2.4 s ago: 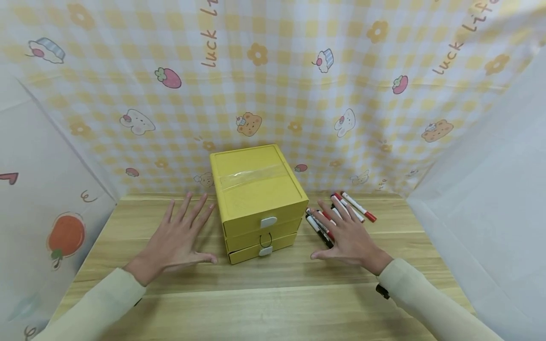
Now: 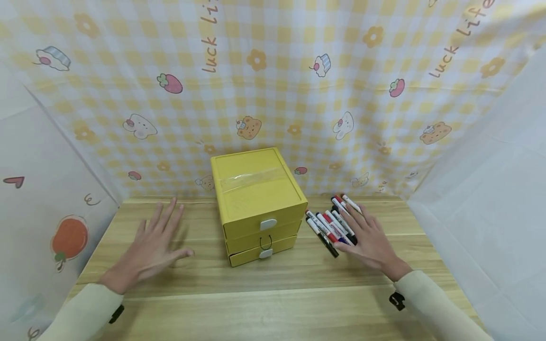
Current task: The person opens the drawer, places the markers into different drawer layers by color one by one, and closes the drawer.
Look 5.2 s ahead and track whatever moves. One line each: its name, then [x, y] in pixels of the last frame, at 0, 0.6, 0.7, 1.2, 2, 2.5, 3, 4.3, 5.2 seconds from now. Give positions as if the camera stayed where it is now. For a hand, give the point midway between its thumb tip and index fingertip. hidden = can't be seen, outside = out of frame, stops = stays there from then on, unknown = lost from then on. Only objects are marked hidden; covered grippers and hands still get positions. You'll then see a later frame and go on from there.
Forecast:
yellow three-drawer cabinet: [258, 203] [258, 203] [258, 203] [258, 203] [261, 203] [267, 202] [271, 200] stops
left hand: [184, 227] [198, 213] [202, 213] [210, 212] [216, 211] [222, 208] [225, 202] [220, 197] [229, 202]
right hand: [335, 228] [316, 213] [311, 212] [295, 210] [296, 215] [301, 216] [303, 219] [316, 222] [282, 225]

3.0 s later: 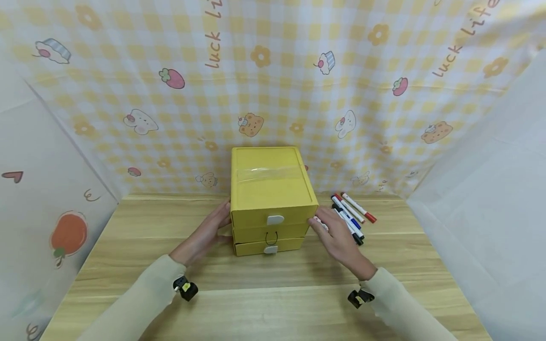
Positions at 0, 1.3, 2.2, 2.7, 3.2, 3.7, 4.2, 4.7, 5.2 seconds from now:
yellow drawer with white handle: [275, 218] [275, 216] [275, 216] [275, 216] [275, 216] [276, 218] [275, 222] [276, 226] [276, 229]
right hand: [304, 217] [318, 221] [284, 223] [280, 221] [280, 222] [280, 224] [281, 230] [282, 238] [283, 246]

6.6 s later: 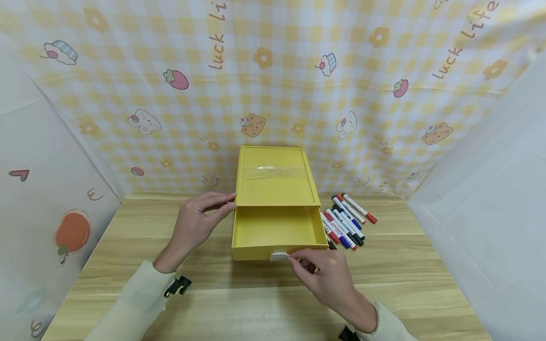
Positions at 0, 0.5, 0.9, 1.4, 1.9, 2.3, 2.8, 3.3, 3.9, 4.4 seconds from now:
right hand: [287, 261] [296, 270] [317, 266] [332, 246] [341, 239] [343, 244] [341, 246] [342, 246] [344, 242] [345, 235]

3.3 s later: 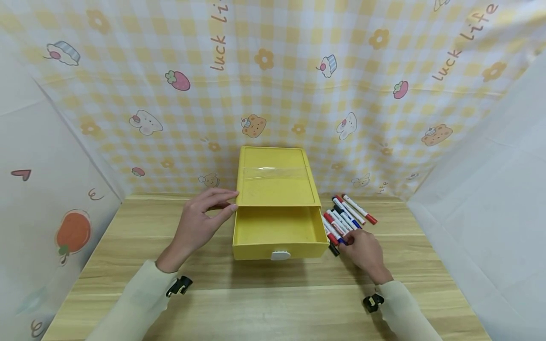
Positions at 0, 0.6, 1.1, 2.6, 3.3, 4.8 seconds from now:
white marker with blue cap: [337, 230] [337, 229] [339, 226] [340, 225] [341, 223] [342, 220]
right hand: [342, 247] [344, 243] [345, 236] [347, 232] [347, 231] [348, 227]

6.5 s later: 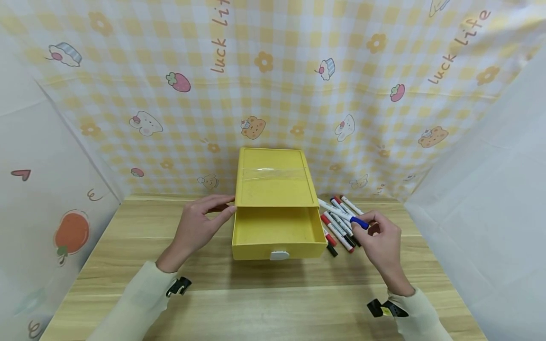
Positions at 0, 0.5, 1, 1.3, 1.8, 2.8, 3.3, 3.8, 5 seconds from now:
white marker with blue cap: [343, 213] [345, 210] [346, 206] [347, 203] [346, 200] [320, 201] [304, 203] [289, 210] [269, 217]
right hand: [354, 224] [358, 221] [359, 216] [361, 213] [362, 210] [337, 209] [319, 209] [302, 213] [277, 217]

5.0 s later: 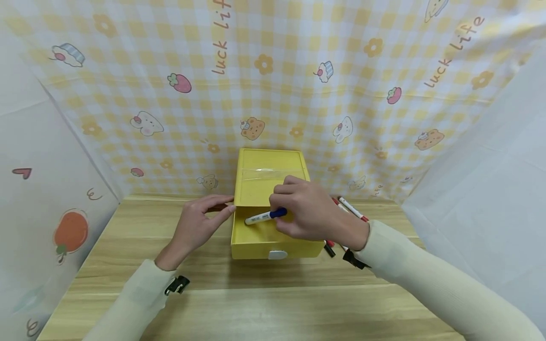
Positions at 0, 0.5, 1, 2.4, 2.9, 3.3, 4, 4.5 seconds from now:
white marker with blue cap: [268, 216] [268, 215] [263, 224] [260, 234] stops
right hand: [275, 216] [277, 217] [286, 228] [287, 233] [289, 231] [296, 240] [291, 258] [284, 259]

